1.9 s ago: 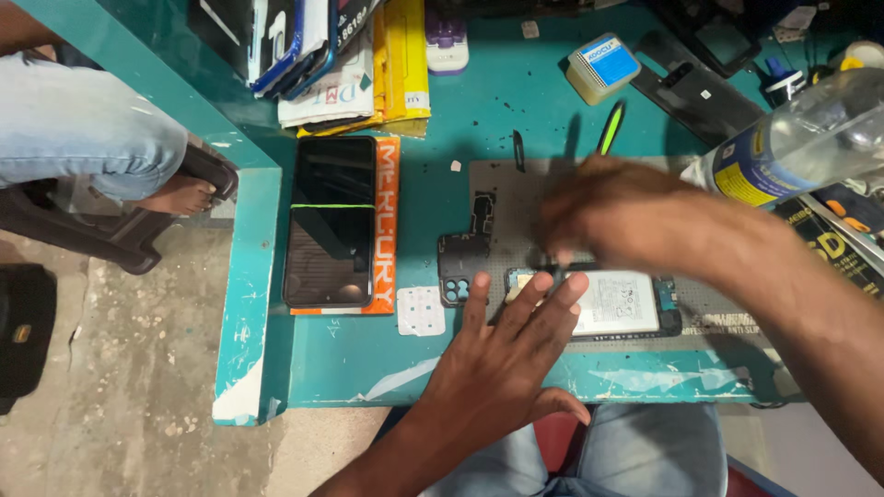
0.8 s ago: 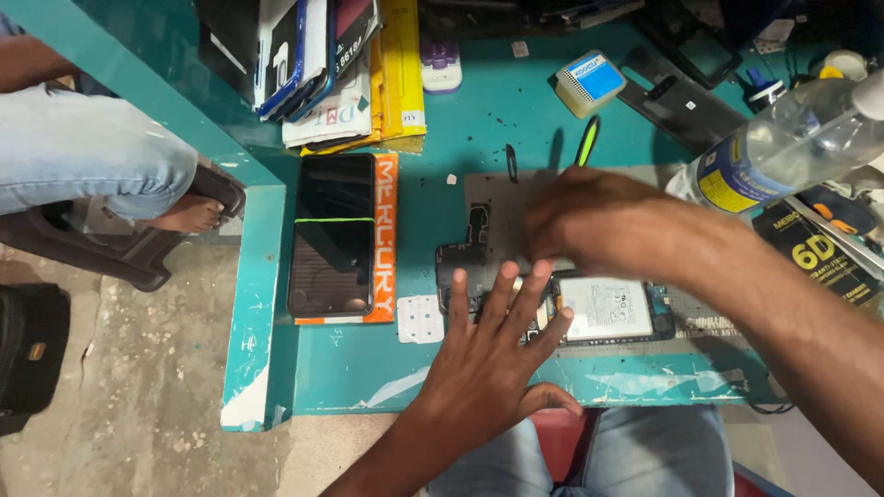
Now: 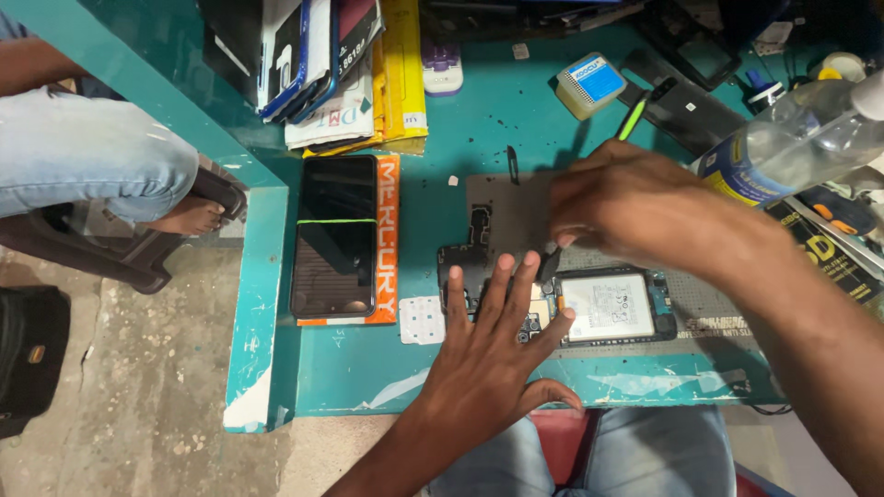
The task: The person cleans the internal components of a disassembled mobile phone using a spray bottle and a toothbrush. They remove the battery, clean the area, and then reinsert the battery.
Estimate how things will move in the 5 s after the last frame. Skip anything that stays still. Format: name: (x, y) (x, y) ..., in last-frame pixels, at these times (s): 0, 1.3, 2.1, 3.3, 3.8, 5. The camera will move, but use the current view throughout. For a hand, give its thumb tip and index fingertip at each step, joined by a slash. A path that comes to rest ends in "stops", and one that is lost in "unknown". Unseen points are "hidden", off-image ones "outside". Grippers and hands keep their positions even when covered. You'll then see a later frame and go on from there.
green and black toothbrush: (597, 179) (636, 184) (714, 386) (665, 305) (648, 352) (604, 388)
left hand: (576, 405)/(568, 309) (573, 396)/(563, 316) (535, 319)/(534, 308) (574, 386)/(548, 334) (560, 393)/(553, 343) (554, 383)/(532, 361)
right hand: (578, 257)/(558, 243) (615, 245)/(582, 230) (692, 372)/(680, 354) (628, 322)/(603, 304) (601, 345)/(586, 324) (570, 366)/(566, 331)

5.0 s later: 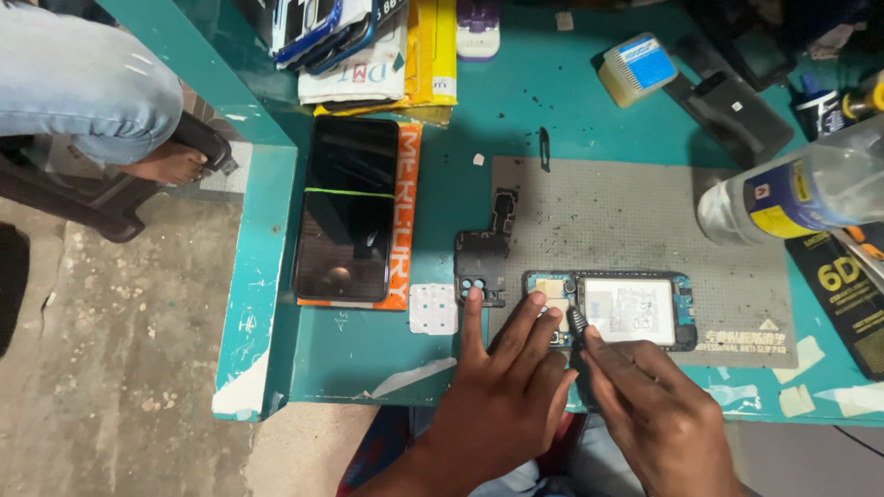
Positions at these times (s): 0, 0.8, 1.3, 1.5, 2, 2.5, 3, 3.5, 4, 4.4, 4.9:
green and black toothbrush: (628, 400) (603, 393) (603, 394) (605, 395) (602, 405) (619, 409) (771, 325) (759, 313) stops
silver phone battery: (627, 309) (627, 309) (627, 309) (627, 309) (627, 309) (627, 309) (627, 309) (643, 310) (855, 384) (840, 376) (855, 372)
left hand: (572, 388)/(551, 363) (557, 372)/(548, 365) (554, 373)/(548, 362) (558, 377)/(549, 367) (557, 377)/(547, 363) (559, 372)/(544, 362) (561, 366)/(552, 361) (561, 368)/(552, 358) (559, 352)/(568, 336) (568, 314)/(575, 305) (587, 305)/(612, 300)
right hand: (589, 371)/(590, 334) (580, 367)/(585, 331) (580, 357)/(580, 325) (578, 356)/(581, 323) (577, 357)/(581, 324) (590, 364)/(589, 332) (739, 320)/(765, 270) (654, 364)/(703, 247) (870, 437)/outside (879, 446)/(825, 358) outside/(834, 342)

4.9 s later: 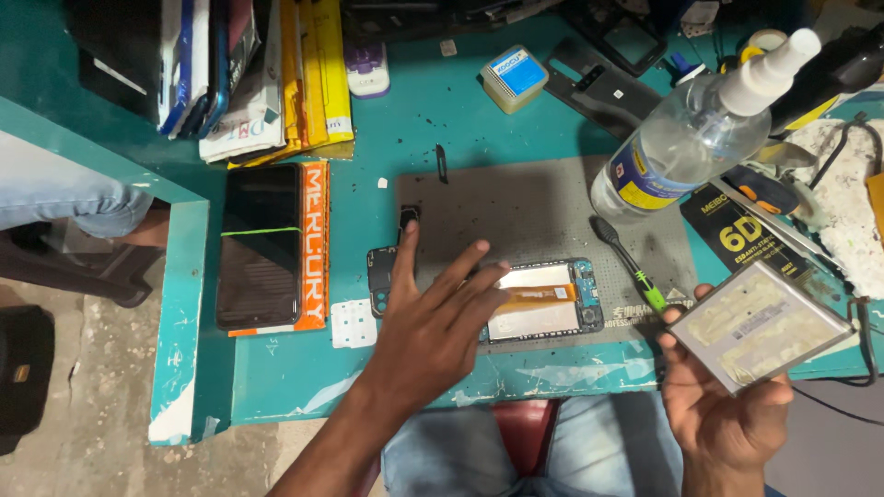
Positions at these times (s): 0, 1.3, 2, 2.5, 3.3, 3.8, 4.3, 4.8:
silver phone battery: (757, 329) (751, 331) (752, 339) (750, 335) (746, 334) stops
opened phone body: (519, 301) (519, 301) (519, 306) (527, 308) (531, 310) (535, 317) stops
orange flex cable: (533, 294) (556, 283) (580, 279) (612, 251) (618, 249) (626, 246) (545, 295) (557, 294)
left hand: (478, 301)/(498, 293) (556, 285)/(597, 263) (561, 276)/(575, 274) (582, 265)/(583, 262) (578, 256)/(591, 255) (584, 273)/(594, 267) (554, 284)/(573, 283) (565, 293)/(554, 288)
right hand: (791, 396)/(743, 302) (775, 402)/(742, 310) (775, 414)/(736, 314) (773, 410)/(736, 313) (766, 409)/(732, 317) (764, 410)/(730, 313) (762, 414)/(730, 316) (761, 412)/(736, 318)

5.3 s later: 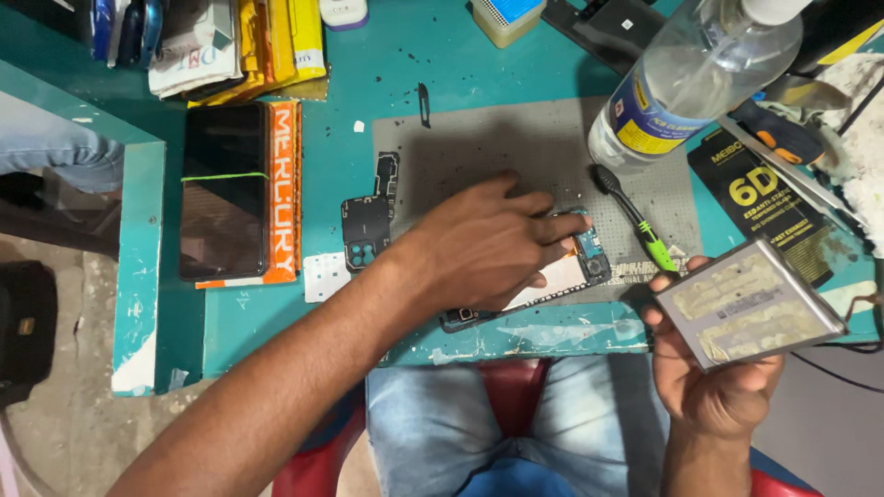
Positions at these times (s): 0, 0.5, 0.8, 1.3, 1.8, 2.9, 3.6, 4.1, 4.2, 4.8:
silver phone battery: (746, 305) (728, 276) (607, 256) (579, 260) (576, 276) (564, 281) (558, 275) (634, 277) (686, 223) (526, 160)
opened phone body: (525, 276) (530, 263) (519, 263) (513, 264) (502, 254) (483, 258) (495, 259) (513, 267) (510, 277) (500, 268)
orange flex cable: (555, 250) (541, 265) stops
left hand: (540, 287)/(559, 248) (528, 331)/(522, 259) (497, 340)/(503, 272) (491, 337)/(490, 278) (485, 320)/(481, 258) (470, 321)/(462, 236) (455, 281)/(467, 247) (463, 275)/(476, 248) (473, 280)/(478, 251) (484, 328)/(473, 247)
right hand: (762, 380)/(737, 280) (795, 333)/(707, 237) (593, 314)/(598, 255) (590, 306)/(560, 258) (589, 329)/(556, 282) (601, 303)/(581, 265) (575, 321)/(560, 242) (645, 284)/(676, 244) (676, 252)/(736, 208) (535, 184)/(542, 137)

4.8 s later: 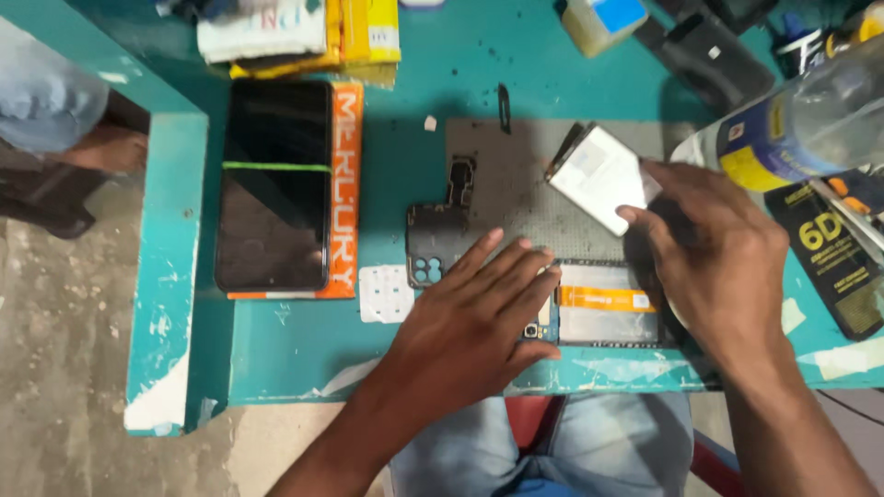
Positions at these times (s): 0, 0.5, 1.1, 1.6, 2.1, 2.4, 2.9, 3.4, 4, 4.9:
opened phone body: (594, 304) (583, 298) (588, 299) (587, 299) (580, 293) (572, 285) (563, 277) (565, 279) (582, 286) (578, 275)
left hand: (556, 364)/(552, 272) (552, 361)/(550, 258) (555, 363)/(552, 259) (552, 363)/(552, 259) (550, 358)/(547, 258) (552, 349)/(544, 253) (550, 331)/(541, 247) (542, 305)/(543, 244) (551, 343)/(545, 248) (538, 313)/(545, 238)
right hand: (627, 209)/(651, 160) (587, 310)/(572, 287) (580, 306)/(566, 288) (586, 309)/(560, 283) (584, 319)/(560, 291) (581, 310)/(568, 287) (591, 317)/(577, 288) (612, 352)/(594, 317) (569, 325)/(566, 297) (573, 330)/(579, 309)

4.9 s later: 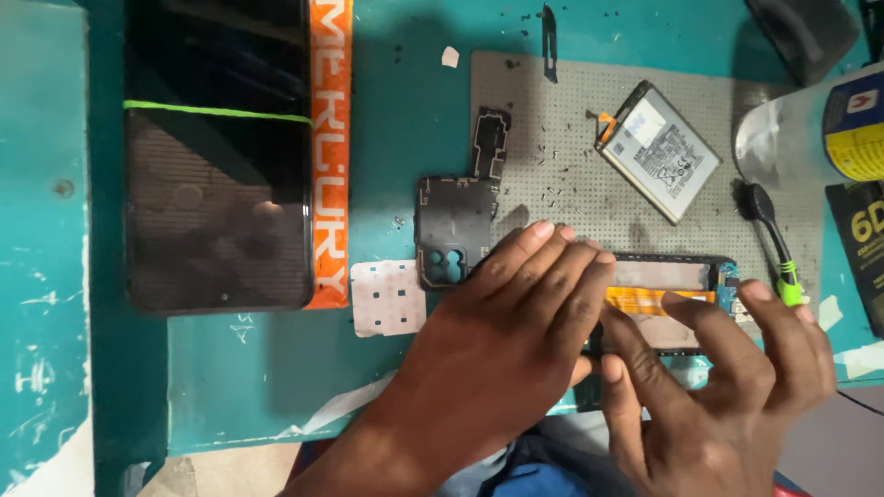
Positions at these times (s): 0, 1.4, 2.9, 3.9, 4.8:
silver phone battery: (659, 152) (659, 152) (659, 152) (659, 152) (674, 138)
opened phone body: (633, 304) (645, 302) (680, 319) (674, 300) (680, 310)
orange flex cable: (653, 301) (653, 301) (675, 312) (690, 297) (710, 316)
left hand: (571, 341)/(595, 254) (583, 373)/(592, 304) (619, 399)/(641, 305) (600, 377)/(610, 279) (616, 373)/(617, 279)
right hand: (603, 355)/(612, 330) (646, 370)/(681, 335) (658, 344)/(678, 324) (614, 373)/(630, 303) (719, 207)/(785, 126)

